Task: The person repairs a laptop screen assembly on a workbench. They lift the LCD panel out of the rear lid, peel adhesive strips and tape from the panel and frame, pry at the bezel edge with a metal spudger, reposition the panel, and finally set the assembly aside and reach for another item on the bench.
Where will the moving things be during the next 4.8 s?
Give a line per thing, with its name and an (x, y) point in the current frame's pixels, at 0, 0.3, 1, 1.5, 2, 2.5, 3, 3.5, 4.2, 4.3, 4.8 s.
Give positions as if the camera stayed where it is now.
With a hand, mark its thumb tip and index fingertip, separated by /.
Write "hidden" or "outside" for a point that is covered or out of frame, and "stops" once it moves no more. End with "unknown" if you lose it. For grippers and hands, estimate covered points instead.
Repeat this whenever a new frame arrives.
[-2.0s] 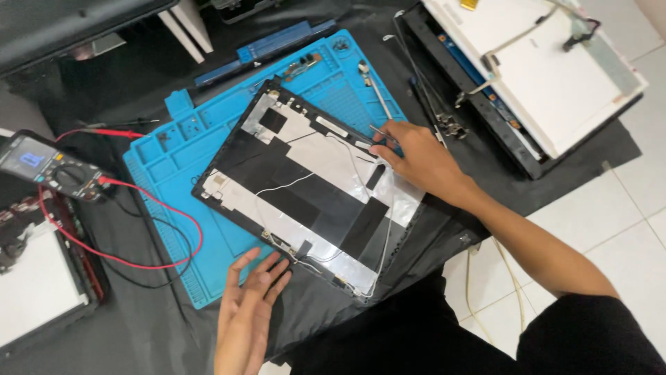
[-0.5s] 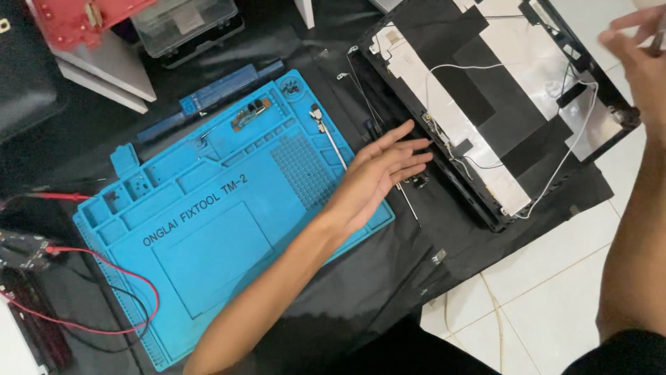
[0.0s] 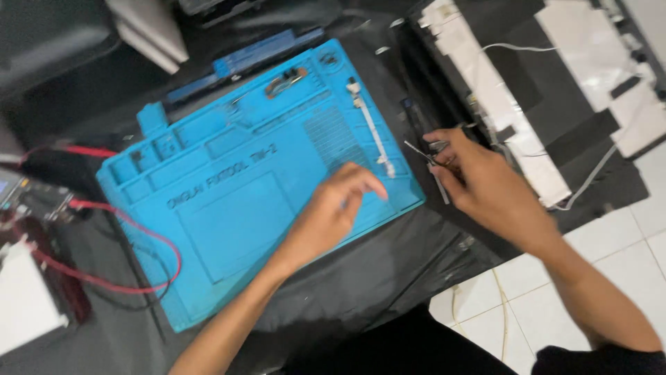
black laptop rear lid with foil and wires: (546, 89) (546, 89) (546, 89) (545, 88) (543, 92) (544, 91) (548, 100) (443, 137) outside outside outside
thin metal spudger: (439, 182) (387, 130) (399, 147) (407, 158) stops
left hand: (361, 198)/(382, 194) outside/(432, 360) outside (495, 159)/(466, 136) (521, 150)/(481, 141) (510, 136)/(489, 139) (501, 139)/(448, 149) (375, 208)/(343, 209) outside outside outside
right hand: (434, 177)/(426, 140) (390, 155)/(388, 142) (442, 174)/(445, 146) (630, 64)/(630, 61) (586, 76)/(603, 90) (586, 77)/(608, 90) (591, 95)/(595, 116) (497, 119)/(505, 121) (124, 310)/(128, 259) outside/(70, 325) outside

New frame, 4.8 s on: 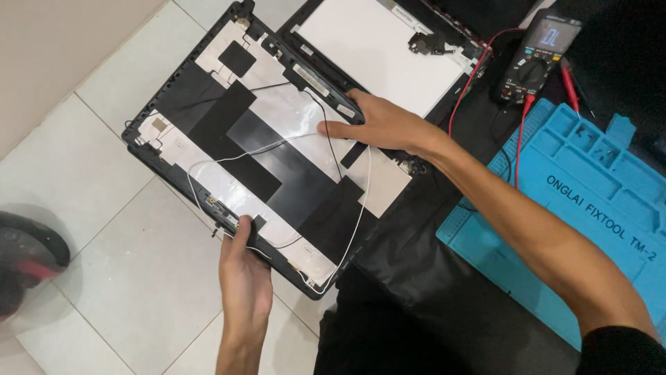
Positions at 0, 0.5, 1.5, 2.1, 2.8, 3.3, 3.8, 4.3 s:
black laptop rear lid with foil and wires: (276, 151) (278, 148) (285, 137) (288, 138) (295, 137) stops
pair of long metal hinge brackets: outside outside outside outside outside outside outside (646, 334)
left hand: (240, 221)/(252, 210) (241, 215)/(252, 201) (251, 205)/(256, 190) (252, 195)/(262, 183) unknown
right hand: (321, 134)/(345, 106) (323, 131)/(346, 120) (326, 118)/(353, 113) (324, 121)/(361, 110) (558, 237)/(562, 219) outside outside outside

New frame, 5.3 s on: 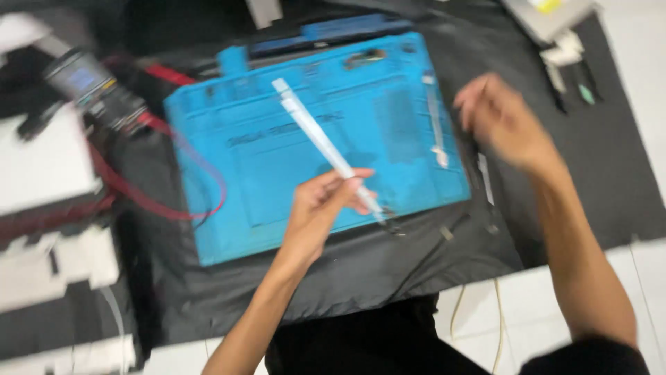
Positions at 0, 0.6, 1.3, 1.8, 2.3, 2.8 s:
pair of long metal hinge brackets: (335, 156) (46, 303) outside (0, 343) (0, 343) hidden
left hand: (356, 185)/(368, 175) (128, 298)/(130, 277) outside (33, 374)/(13, 352) (186, 260)/(183, 237) (429, 200)/(439, 181)
right hand: (468, 110)/(464, 107) (158, 295)/(164, 278) (49, 334)/(42, 309) (26, 346)/outside (370, 143)/(365, 127) (558, 85)/(613, 44)

